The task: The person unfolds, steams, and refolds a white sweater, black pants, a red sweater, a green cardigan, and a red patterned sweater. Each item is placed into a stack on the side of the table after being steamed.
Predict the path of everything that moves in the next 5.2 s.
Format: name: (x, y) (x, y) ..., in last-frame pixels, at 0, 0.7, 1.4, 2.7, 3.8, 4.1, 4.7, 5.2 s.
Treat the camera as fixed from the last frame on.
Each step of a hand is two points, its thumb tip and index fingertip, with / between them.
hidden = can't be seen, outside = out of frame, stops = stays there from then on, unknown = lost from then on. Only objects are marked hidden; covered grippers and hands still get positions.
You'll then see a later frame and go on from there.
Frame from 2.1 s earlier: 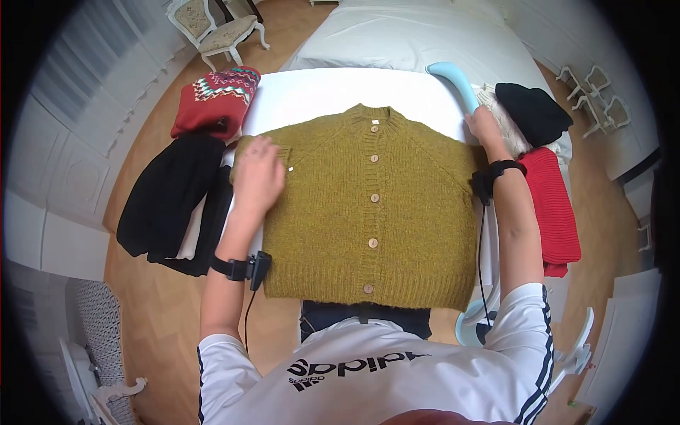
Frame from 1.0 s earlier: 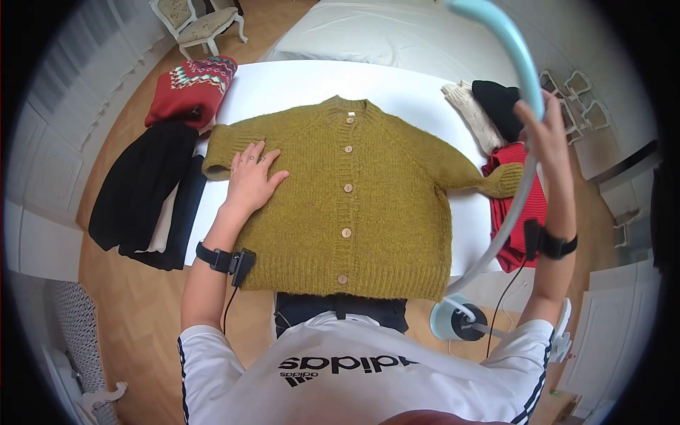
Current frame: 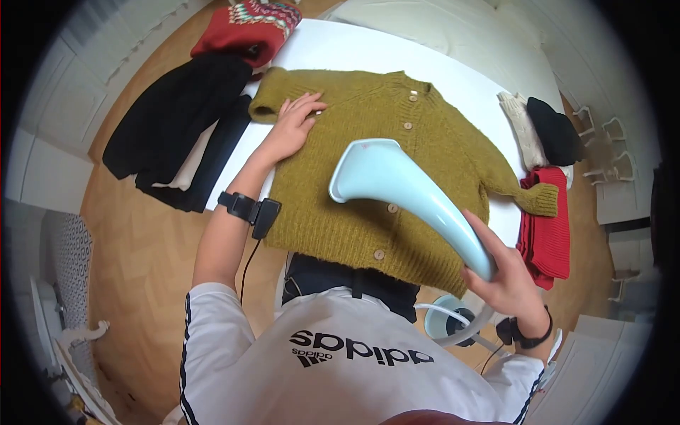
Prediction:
light blue garment steamer wand: (409, 188) (364, 235) (429, 153) (491, 153) (544, 155) (547, 155) (482, 155) (499, 146)
olive green knit cardigan: (382, 207) (382, 207) (382, 207) (382, 207) (398, 167) (392, 171) (398, 177) (397, 176)
left hand: (313, 122)/(323, 107) (283, 173)/(278, 151) (281, 172)/(277, 154) (279, 173)/(275, 157) (515, 208)/(520, 188) (534, 181)/(529, 169) (392, 123)/(393, 117) (393, 127)/(396, 109)
right hand: (468, 272)/(469, 210) (459, 277)/(427, 237) (498, 229)/(487, 174) (514, 237)/(528, 200) (527, 246)/(557, 215) (527, 244)/(557, 214) (501, 227)/(514, 187) (518, 229)/(532, 191)

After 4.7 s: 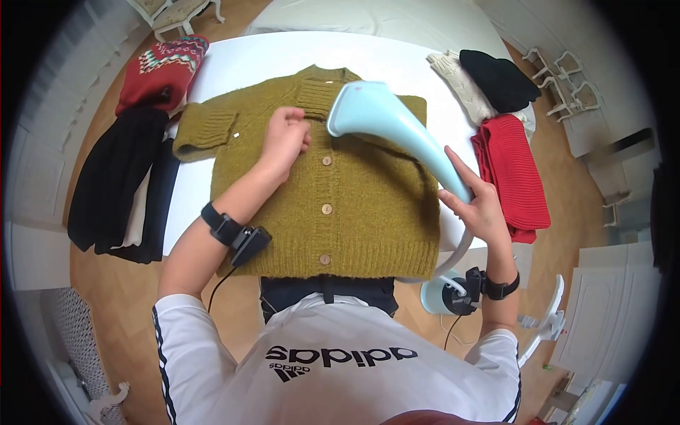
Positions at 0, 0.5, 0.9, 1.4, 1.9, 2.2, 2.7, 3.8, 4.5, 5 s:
light blue garment steamer wand: (406, 127) (424, 112) (472, 107) (497, 96) (378, 102) (401, 140) (369, 148) (419, 36) (420, 43) (425, 51)
left hand: (305, 124)/(307, 116) (310, 126)/(310, 106) (219, 134)/(209, 120) (359, 74)/(350, 79) (253, 131)/(255, 118) (247, 190)/(231, 156) (231, 201)/(223, 176) (226, 199)/(223, 181) (225, 197)/(223, 181) (232, 227)/(218, 204)
right hand: (448, 198)/(452, 151) (469, 195)/(475, 149) (492, 202)/(507, 163) (504, 204)/(529, 171) (439, 187)/(442, 135) (465, 202)/(455, 152) (438, 215)/(432, 165) (424, 64)/(434, 62) (424, 75)/(439, 73) (434, 190)/(450, 170)

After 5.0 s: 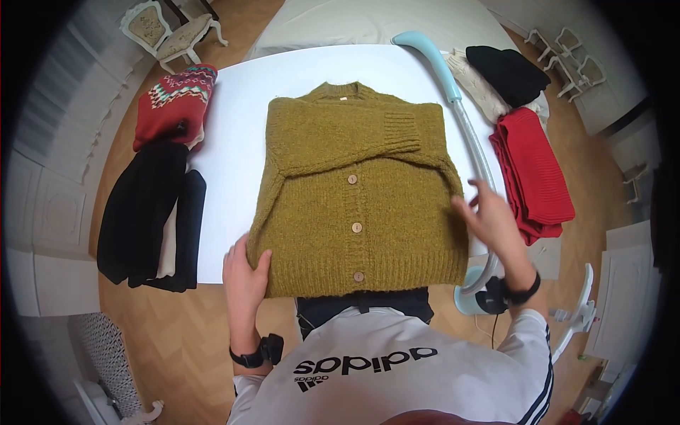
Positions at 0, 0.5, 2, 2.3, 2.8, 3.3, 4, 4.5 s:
olive green knit cardigan: (354, 191) (363, 220) (303, 174) (304, 177) (333, 177) (474, 139) (586, 162) (584, 176)
left hand: (264, 252)/(248, 232) (201, 280)/(212, 251) (365, 251)/(358, 224) (340, 245)/(334, 225) (280, 205)/(250, 185) (422, 184)/(378, 123) (593, 199)/(590, 147) (586, 204)/(603, 186)
right hand: (459, 197)/(472, 175) (502, 229)/(491, 196) (293, 222)/(301, 175) (315, 182)/(307, 148) (358, 193)/(371, 171) (516, 193)/(511, 141) (580, 200)/(579, 164) (600, 197)/(591, 168)

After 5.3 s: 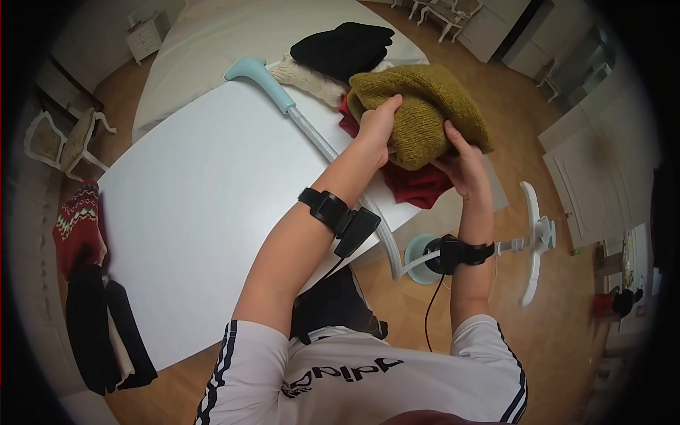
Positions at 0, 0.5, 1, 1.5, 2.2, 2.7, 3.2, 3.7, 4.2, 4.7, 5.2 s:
olive green knit cardigan: (420, 112) (415, 118) (419, 111) (415, 124) (421, 123) (431, 15) (350, 31) (345, 32) (335, 35) stops
black pants: (89, 329) (89, 329) (89, 329) (89, 329) (89, 329) (89, 329) (89, 329) (89, 329) (89, 329) (89, 329) (77, 314)
left hand: (399, 95)/(400, 106) (391, 103)/(397, 114) (392, 109)/(412, 112) (402, 123)/(397, 132) (416, 100)/(409, 105) (388, 2)/outside (323, 31)/(320, 31) (307, 30)/(274, 42) (247, 206)/(249, 191) (122, 307)/(112, 299) (78, 347)/(67, 340)
right hand: (452, 123)/(443, 118) (445, 96)/(472, 82) (439, 88)/(447, 79) (430, 102)/(427, 102) (440, 103)/(437, 106) (498, 41)/(515, 40) (425, 88)/(444, 59) (416, 100)/(423, 71) (317, 413)/(301, 424) (258, 377)/(228, 377) (256, 256)/(224, 261)

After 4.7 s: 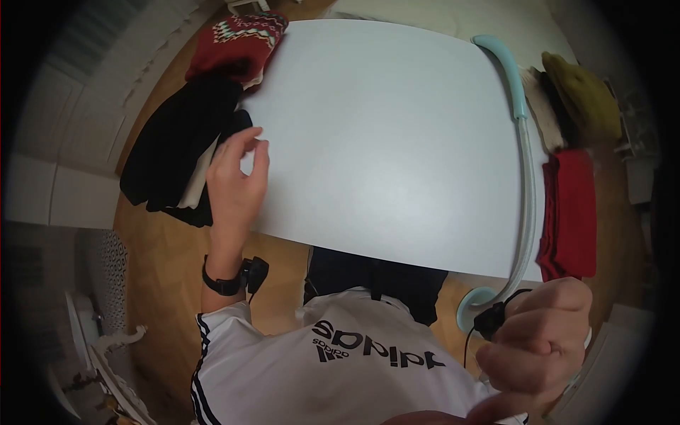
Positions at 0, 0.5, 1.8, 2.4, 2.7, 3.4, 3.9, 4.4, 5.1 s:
black pants: (175, 140) (177, 115) (397, 150) (412, 164) (422, 174) (409, 167) (401, 150) (387, 158) (381, 165)
left hand: (263, 147)/(257, 129) (151, 146)/(143, 131) (355, 159)/(328, 126) (335, 137)/(332, 96) (348, 120)/(341, 94) (336, 190)/(334, 150) (263, 87)/(246, 75) (318, 220)/(333, 169) (344, 134)/(319, 97)
right hand: (479, 355)/(474, 347) (476, 226)/(459, 208) (448, 174)/(472, 159) (431, 249)/(420, 230) (410, 277)/(400, 259) (471, 209)/(477, 174) (538, 187)/(563, 155) (503, 197)/(514, 182) (510, 97)/(521, 97)

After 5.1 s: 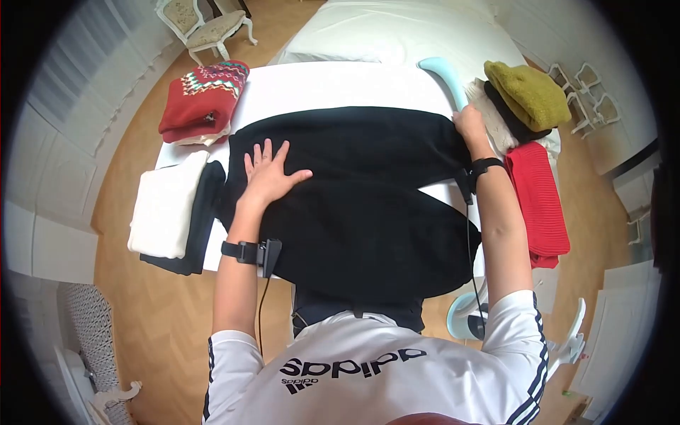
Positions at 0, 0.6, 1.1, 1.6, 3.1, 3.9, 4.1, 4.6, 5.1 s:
light blue garment steamer wand: (448, 74) (349, 99) (464, 145) (376, 173) (505, 92) (449, 76) (453, 77) (455, 83) (455, 83)
black pants: (351, 197) (351, 197) (351, 197) (351, 197) (351, 197) (351, 197) (351, 197) (351, 197) (335, 208)
left hand: (310, 175)/(284, 142) (264, 146)/(253, 132) (270, 152)/(269, 141) (288, 151)/(276, 138) (285, 148)/(274, 130) (287, 149)/(276, 132) (288, 149)/(276, 132) (309, 253)/(301, 207) (265, 287)/(287, 258)
right hand: (457, 112)/(468, 109) (411, 135)/(414, 108) (502, 198)/(508, 174) (458, 234)/(466, 195) (514, 173)/(524, 158) (454, 108)/(469, 108) (464, 113)/(478, 107) (439, 285)/(434, 249) (479, 287)/(479, 268)

